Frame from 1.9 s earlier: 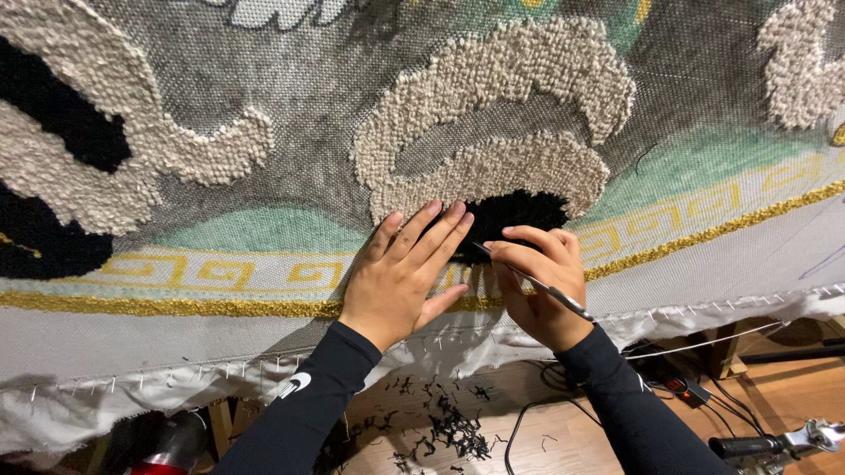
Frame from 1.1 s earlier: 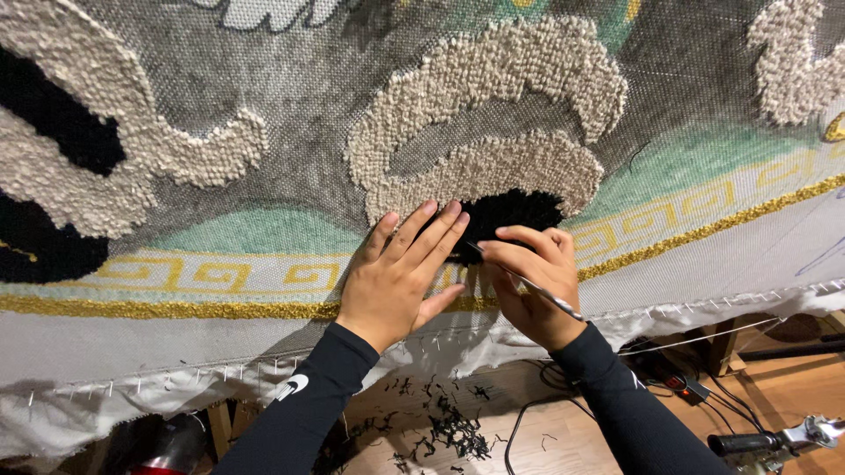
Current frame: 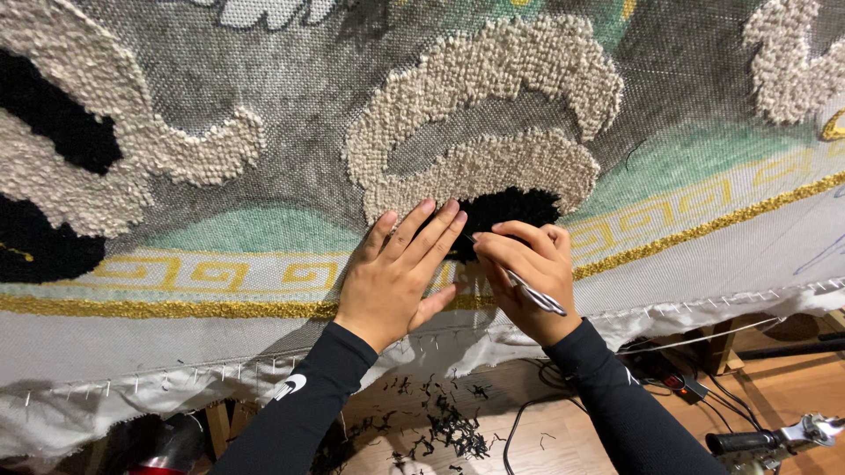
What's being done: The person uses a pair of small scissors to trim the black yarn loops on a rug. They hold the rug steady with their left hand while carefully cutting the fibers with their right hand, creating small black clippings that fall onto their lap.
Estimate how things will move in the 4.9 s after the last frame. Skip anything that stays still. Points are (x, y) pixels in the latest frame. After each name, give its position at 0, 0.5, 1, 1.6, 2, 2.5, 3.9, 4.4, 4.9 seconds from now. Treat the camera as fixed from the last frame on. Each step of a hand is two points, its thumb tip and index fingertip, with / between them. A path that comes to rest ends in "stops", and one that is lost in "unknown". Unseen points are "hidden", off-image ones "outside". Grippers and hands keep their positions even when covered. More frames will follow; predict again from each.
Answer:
right hand: (484, 256)/(481, 245) (483, 258)/(480, 252) (491, 259)/(487, 253) (488, 258)/(486, 255) (492, 262)/(489, 261) (476, 262)/(475, 253) (485, 264)/(486, 261) (475, 263)/(474, 255) (483, 266)/(481, 260)

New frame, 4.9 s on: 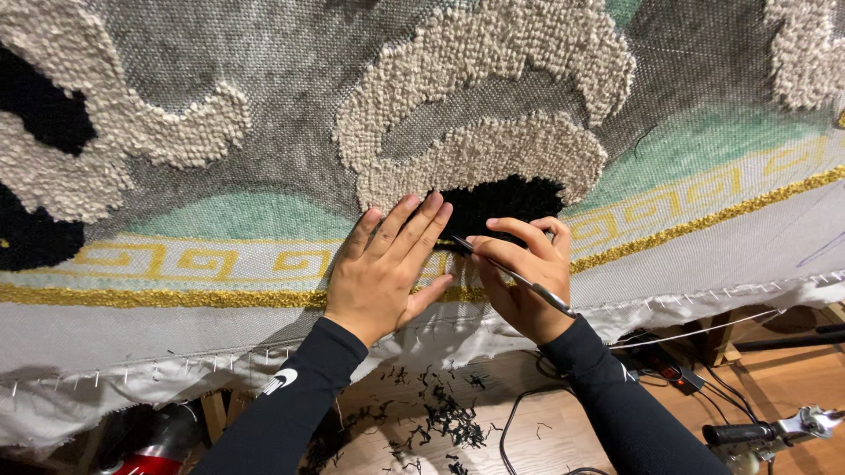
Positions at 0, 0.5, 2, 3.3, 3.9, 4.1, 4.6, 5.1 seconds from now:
small metal scissors: (516, 277) (505, 280) (505, 279) (509, 275) (513, 275) (512, 273) (512, 275) (567, 280)
right hand: (479, 255)/(478, 249) (466, 247)/(468, 240) (464, 247)/(465, 240) (469, 252)/(469, 243) (474, 250)/(474, 247) (472, 249)/(472, 244) (475, 252)/(473, 250) (523, 258)/(524, 252)

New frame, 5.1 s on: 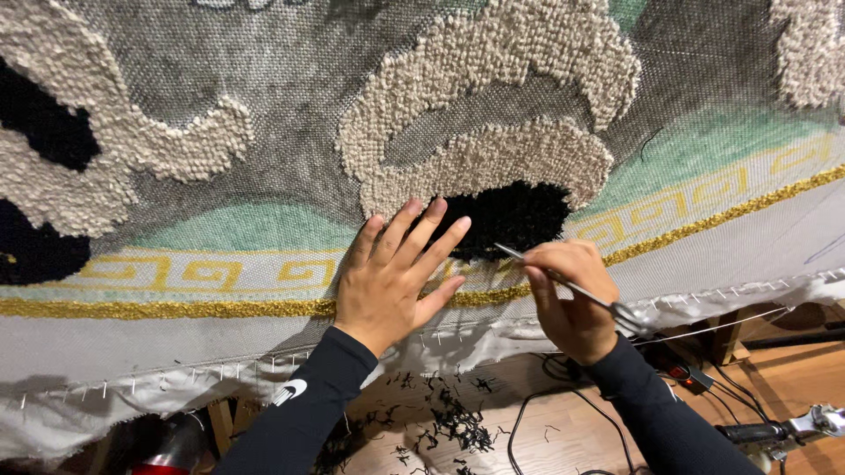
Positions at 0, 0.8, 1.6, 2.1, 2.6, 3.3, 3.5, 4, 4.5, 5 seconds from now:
small metal scissors: (573, 288) (543, 282) (532, 282) stops
left hand: (463, 278)/(466, 222) (478, 259)/(468, 208) (470, 252)/(466, 205) stops
right hand: (528, 265)/(529, 260) (509, 267)/(509, 253) (499, 262)/(492, 253) (496, 266)/(497, 253) (495, 261)/(489, 249) (493, 260)/(490, 250) (487, 259)/(485, 249) (500, 258)/(495, 248) (485, 259)/(483, 248) (496, 260)/(490, 248)

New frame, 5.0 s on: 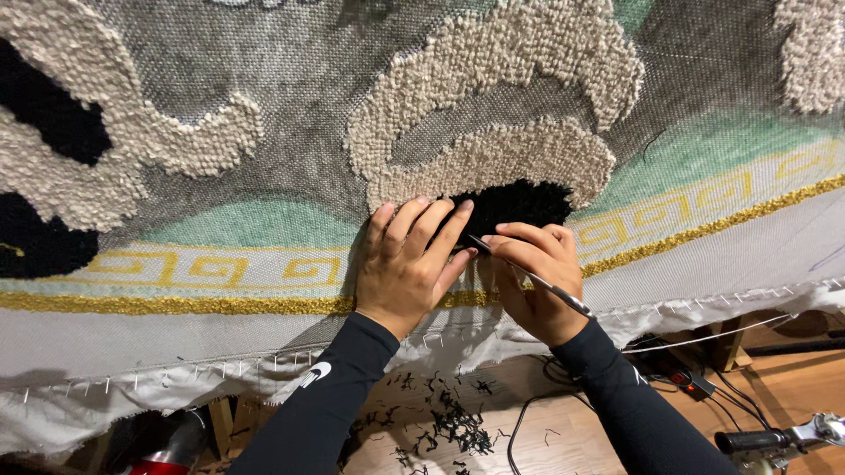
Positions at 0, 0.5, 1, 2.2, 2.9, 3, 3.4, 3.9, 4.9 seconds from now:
right hand: (500, 258)/(494, 246) (487, 254)/(487, 245) (499, 257)/(497, 248) (496, 258)/(495, 249) (499, 256)/(498, 248) (497, 254)/(497, 247) (484, 250)/(487, 242) (494, 252)/(496, 245) (503, 263)/(507, 254)

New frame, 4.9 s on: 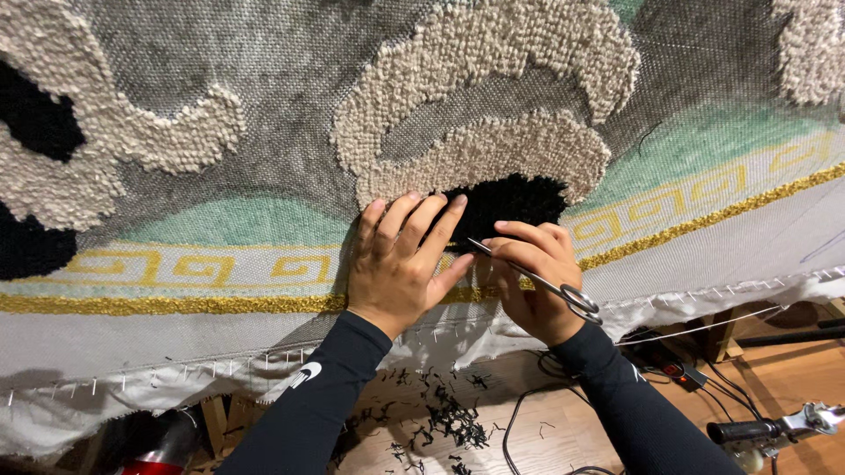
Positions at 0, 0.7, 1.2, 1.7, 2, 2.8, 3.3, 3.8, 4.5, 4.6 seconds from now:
right hand: (494, 259)/(499, 250) (496, 257)/(494, 248) (482, 249)/(480, 240) (491, 255)/(491, 248) (482, 255)/(481, 244) stops

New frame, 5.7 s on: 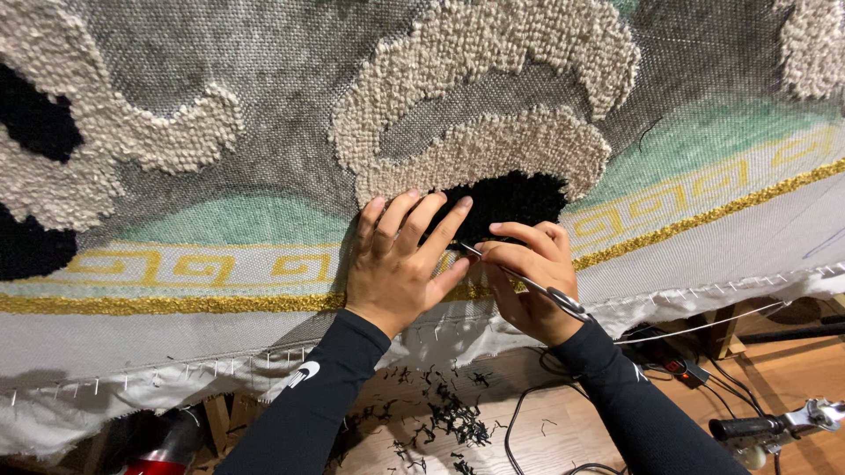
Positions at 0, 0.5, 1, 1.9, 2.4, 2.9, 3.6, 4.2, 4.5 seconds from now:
small metal scissors: (526, 280) (526, 280) (527, 280) (530, 280) (574, 286) (508, 257) (533, 266) (513, 261) (499, 254)
left hand: (468, 262)/(467, 205) (468, 260)/(465, 203) (449, 249)/(465, 203) (454, 247)/(465, 204) (462, 258)/(465, 206) (448, 251)/(467, 204) (448, 252)/(470, 210) (455, 256)/(470, 209) (450, 261)/(470, 212)
right hand: (488, 259)/(488, 256) (488, 259)/(490, 257) (488, 256)/(490, 255) (490, 256)/(492, 253) (530, 264)/(519, 261) (462, 254)/(475, 249) (479, 269)/(483, 271) (461, 254)/(470, 252) (457, 248)/(464, 249)

